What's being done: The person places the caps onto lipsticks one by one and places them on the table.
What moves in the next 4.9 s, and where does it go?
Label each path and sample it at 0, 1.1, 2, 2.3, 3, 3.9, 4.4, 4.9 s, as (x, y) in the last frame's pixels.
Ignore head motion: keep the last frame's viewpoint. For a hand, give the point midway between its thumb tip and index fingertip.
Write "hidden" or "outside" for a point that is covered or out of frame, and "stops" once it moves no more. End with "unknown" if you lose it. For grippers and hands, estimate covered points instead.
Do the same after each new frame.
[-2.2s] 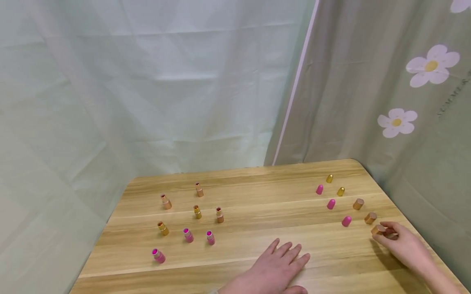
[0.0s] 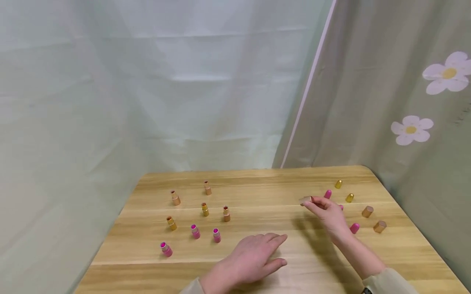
rose-gold lipstick cap: (306, 199) (297, 194) (299, 191) (300, 191) stops
rose-gold lipstick base: (175, 198) (175, 198) (175, 198) (175, 198) (175, 198) (176, 198) (176, 198) (166, 195)
left hand: (279, 250) (266, 248) (213, 229) (196, 224) (160, 214) (167, 200) (168, 200) (158, 198)
right hand: (297, 202) (289, 194) (293, 192) stops

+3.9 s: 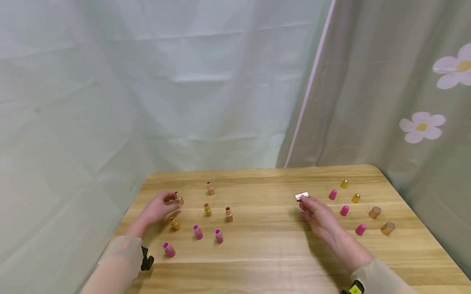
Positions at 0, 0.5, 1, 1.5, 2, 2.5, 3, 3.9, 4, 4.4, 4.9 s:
rose-gold lipstick cap: (302, 196) (303, 196) (304, 195) (305, 193) (305, 192) (306, 191) (302, 191) (293, 191) (291, 191) (284, 193) (277, 194)
rose-gold lipstick base: (179, 198) (179, 199) (169, 195) (178, 189) (191, 191) (210, 191) (233, 194) (252, 194) (254, 195) (257, 195) (258, 196)
left hand: (170, 201) (171, 201) (161, 199) (168, 196) (182, 194) (199, 196) (223, 199) (242, 198) (244, 199) (248, 199) (251, 200)
right hand: (295, 197) (296, 197) (297, 196) (298, 194) (297, 194) (299, 192) (294, 192) (285, 193) (284, 193) (277, 194) (269, 195)

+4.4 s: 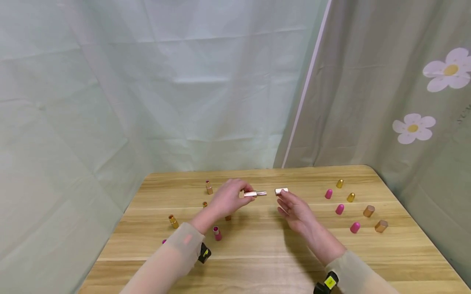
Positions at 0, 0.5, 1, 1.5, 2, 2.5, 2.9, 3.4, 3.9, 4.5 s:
rose-gold lipstick cap: (281, 191) (274, 192) (271, 192) (269, 193) (267, 193) (269, 193) (270, 193) (287, 186) (296, 183) (296, 179)
rose-gold lipstick base: (255, 194) (256, 195) (255, 194) (256, 194) (256, 195) (257, 195) (260, 199) (283, 195) (294, 191) (293, 187)
left hand: (246, 198) (248, 198) (249, 197) (251, 198) (251, 198) (252, 198) (254, 203) (258, 215) (267, 238) (265, 243)
right hand: (274, 193) (266, 193) (262, 193) (260, 193) (260, 194) (258, 195) (259, 195) (278, 190) (288, 187) (289, 181)

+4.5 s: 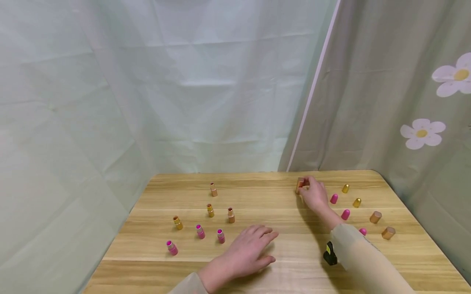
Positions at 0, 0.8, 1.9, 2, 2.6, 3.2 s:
rose-gold lipstick cap: (388, 233) (388, 233) (388, 231) (389, 231) (387, 231) (382, 210)
left hand: (269, 246) (267, 242) (293, 251) (294, 252) (302, 259) (292, 248)
right hand: (294, 184) (322, 185) (381, 227) (381, 228) (379, 231) (372, 213)

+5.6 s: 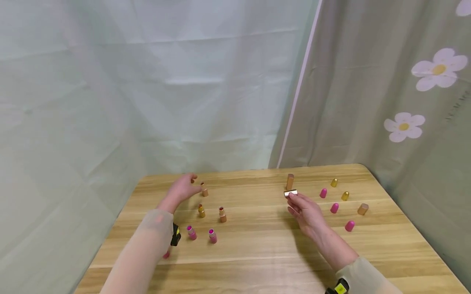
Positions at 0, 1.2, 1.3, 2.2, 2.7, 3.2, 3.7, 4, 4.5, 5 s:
rose-gold lipstick cap: (291, 193) (290, 194) (291, 194) (302, 194) (304, 196) (301, 197) (301, 198) (300, 197) (296, 198) (289, 200)
rose-gold lipstick base: (204, 189) (204, 180) (207, 175) (259, 222) (260, 235) (260, 239) (257, 235) (248, 223) (244, 211) (249, 206)
left hand: (192, 183) (197, 183) (199, 179) (252, 225) (253, 240) (254, 243) (250, 239) (241, 228) (235, 215) (239, 208)
right hand: (282, 195) (283, 196) (284, 196) (295, 195) (296, 198) (294, 198) (293, 199) (292, 199) (288, 200) (280, 202)

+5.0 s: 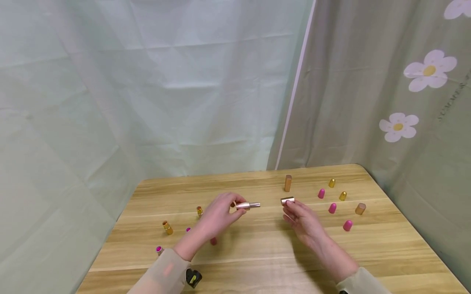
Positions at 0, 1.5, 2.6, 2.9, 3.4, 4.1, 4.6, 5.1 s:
rose-gold lipstick cap: (288, 200) (266, 204) (264, 204) (265, 201) (265, 201) (271, 197) (274, 186) (273, 181)
rose-gold lipstick base: (248, 206) (252, 206) (253, 207) (253, 206) (254, 208) (266, 205) (273, 194) (271, 188)
left hand: (238, 209) (246, 209) (246, 210) (247, 209) (248, 210) (248, 222) (254, 253) (250, 255)
right hand: (279, 203) (257, 205) (256, 206) (255, 205) (254, 204) (261, 200) (268, 189) (265, 184)

